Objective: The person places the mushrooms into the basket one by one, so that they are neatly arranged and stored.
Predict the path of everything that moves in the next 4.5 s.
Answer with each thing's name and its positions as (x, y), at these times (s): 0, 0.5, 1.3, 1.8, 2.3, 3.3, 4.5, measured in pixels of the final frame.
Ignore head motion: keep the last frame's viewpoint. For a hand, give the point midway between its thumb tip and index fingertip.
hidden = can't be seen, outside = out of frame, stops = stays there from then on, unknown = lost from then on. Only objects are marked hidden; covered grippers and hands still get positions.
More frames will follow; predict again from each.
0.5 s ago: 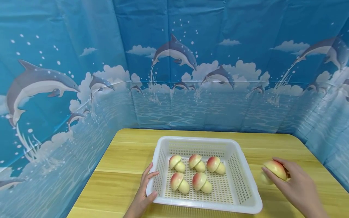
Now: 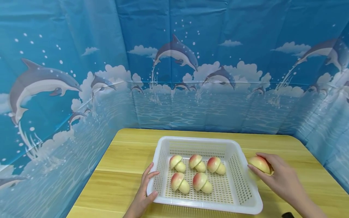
yellow and red toy mushroom: (259, 167) (248, 165) (237, 166) (234, 169) (231, 173) (229, 179) (224, 183)
right hand: (258, 161) (247, 161) (236, 163) (231, 165) (229, 171) (227, 178) (222, 183)

